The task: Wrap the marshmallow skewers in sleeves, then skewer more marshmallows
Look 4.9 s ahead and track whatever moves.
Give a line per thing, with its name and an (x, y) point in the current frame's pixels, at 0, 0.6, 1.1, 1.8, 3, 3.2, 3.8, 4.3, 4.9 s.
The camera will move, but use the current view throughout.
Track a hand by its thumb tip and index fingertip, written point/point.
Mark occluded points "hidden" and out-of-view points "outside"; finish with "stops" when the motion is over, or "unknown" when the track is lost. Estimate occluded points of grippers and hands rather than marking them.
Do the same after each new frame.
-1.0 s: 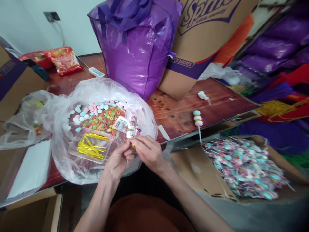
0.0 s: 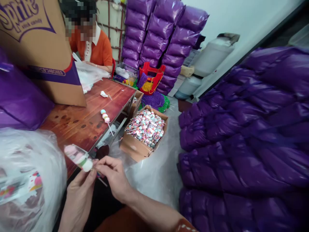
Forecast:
wrapped marshmallow skewer: (80, 159) (124, 141) hidden hidden hidden hidden hidden hidden hidden
marshmallow skewer with blue top: (105, 117) (105, 117) (105, 117) (105, 117) (106, 118) (95, 122) (53, 182) (54, 185) (42, 185)
clear printed sleeve: hidden hidden (4, 191) outside (4, 191) (2, 191) outside outside (2, 196)
left hand: (95, 168)/(94, 163) (107, 164)/(106, 158) (15, 187)/(20, 186) (21, 193)/(39, 184) (2, 190)/(2, 201) outside outside outside/(5, 196) outside/(11, 190)
right hand: (95, 167)/(94, 173) (122, 154)/(124, 156) (129, 143)/(131, 145) (37, 185)/(48, 186) (108, 126)/(109, 125) (100, 131)/(101, 133) (75, 176)/(73, 182) (76, 174)/(75, 181) (64, 180)/(63, 187)

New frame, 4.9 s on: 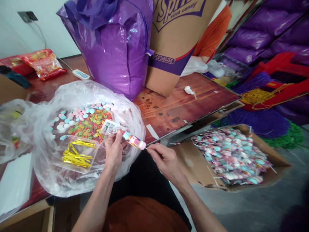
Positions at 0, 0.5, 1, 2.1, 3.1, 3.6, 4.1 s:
marshmallow skewer with blue top: (135, 141) (127, 138) (110, 137) (22, 161) (71, 144) (90, 142) (118, 137)
clear printed sleeve: (121, 133) (120, 134) (112, 135) (31, 155) (78, 140) (96, 138) (121, 135)
left hand: (122, 130)/(122, 132) (128, 135)/(128, 135) (120, 141)/(125, 142) (40, 169)/(46, 171) (77, 158)/(76, 156) (96, 154)/(94, 158) (116, 149)/(117, 148)
right hand: (150, 149)/(147, 153) (141, 149)/(138, 153) (129, 153)/(128, 157) (84, 154)/(83, 154) (80, 153)/(86, 157) (97, 154)/(102, 156) (118, 147)/(120, 151)

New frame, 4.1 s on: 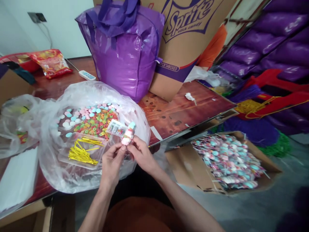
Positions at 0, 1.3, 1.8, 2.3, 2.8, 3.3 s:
marshmallow skewer with blue top: (128, 135) (176, 152) (197, 153) hidden hidden hidden
clear printed sleeve: (129, 133) (176, 151) (196, 152) hidden hidden hidden
left hand: (125, 147)/(124, 146) (170, 148)/(172, 165) (200, 169)/(193, 169) (156, 164)/(151, 159) (93, 166)/(89, 163) (68, 157)/(57, 151)
right hand: (126, 144)/(128, 148) (187, 155)/(183, 159) (209, 169)/(203, 175) (239, 165)/(240, 166) (145, 140)/(141, 136) (123, 133)/(124, 128)

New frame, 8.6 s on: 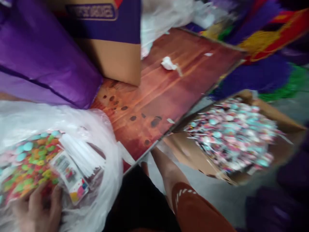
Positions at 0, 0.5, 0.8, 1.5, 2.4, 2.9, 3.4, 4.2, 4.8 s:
stack of printed sleeves: (70, 177) (70, 177) (70, 177) (67, 191) (56, 204) outside stops
large translucent plastic bag of candy: (56, 168) (56, 168) (56, 168) (66, 173) (74, 179) (78, 171) (85, 172) (58, 191) (42, 211)
single white stick: hidden hidden hidden hidden hidden hidden hidden (60, 226) outside
left hand: (62, 186)/(54, 182) (58, 187)/(50, 182) (56, 189)/(49, 183) (70, 210)/(77, 208) (11, 184)/(20, 175) outside/(10, 139) (8, 172)/(22, 167) outside outside

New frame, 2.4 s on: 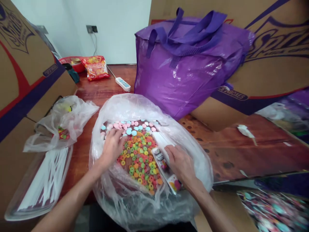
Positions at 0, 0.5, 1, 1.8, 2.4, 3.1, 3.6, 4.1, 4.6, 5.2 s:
stack of printed sleeves: (166, 169) (176, 171) stops
large translucent plastic bag of candy: (147, 161) (147, 158) (143, 162) (140, 164) (140, 174) (139, 164) (140, 167) (145, 171) (148, 175) (147, 178)
single white stick: hidden hidden hidden (150, 187) (163, 200) (163, 183) (168, 196) (143, 183) (136, 169) (132, 156)
left hand: (126, 136)/(128, 134) (121, 106)/(121, 109) (110, 126)/(110, 128) (135, 190)/(137, 179) (112, 197)/(119, 201) (156, 197)/(160, 201) (152, 218)/(154, 217) (153, 231)/outside outside (108, 155)/(108, 152)
right hand: (167, 148)/(166, 151) (138, 119)/(135, 121) unknown

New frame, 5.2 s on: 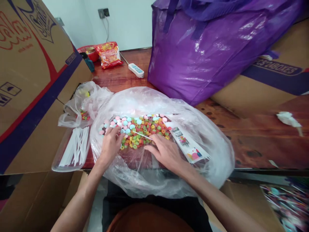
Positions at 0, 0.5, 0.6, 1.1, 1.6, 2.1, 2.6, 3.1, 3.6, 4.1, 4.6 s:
single white stick: (144, 136) (145, 149) (145, 149) (147, 147) (150, 147) (151, 147) (150, 149) (148, 151) (147, 153) (160, 153) (160, 155)
pale blue marshmallow: hidden hidden hidden hidden (140, 138) (139, 139) (140, 138) (139, 141) (141, 144) (158, 150) (158, 153)
left hand: (123, 133)/(123, 131) (115, 128)/(119, 125) (117, 126)/(121, 125) (122, 129)/(123, 128) (141, 140)/(140, 139) (142, 140)/(139, 134) (141, 138)/(141, 134) (139, 140)/(139, 136) (141, 146)/(143, 141) (147, 146)/(153, 142) (147, 141)/(151, 139)
right hand: (145, 145)/(148, 142) (153, 152)/(150, 154) (153, 152)/(150, 154) (155, 151)/(151, 154) (156, 151)/(149, 151) (157, 152)/(151, 153) (155, 153)/(148, 155) (153, 155)/(149, 161) (151, 157)/(147, 164) (161, 155)/(161, 164) (163, 158)/(162, 166)

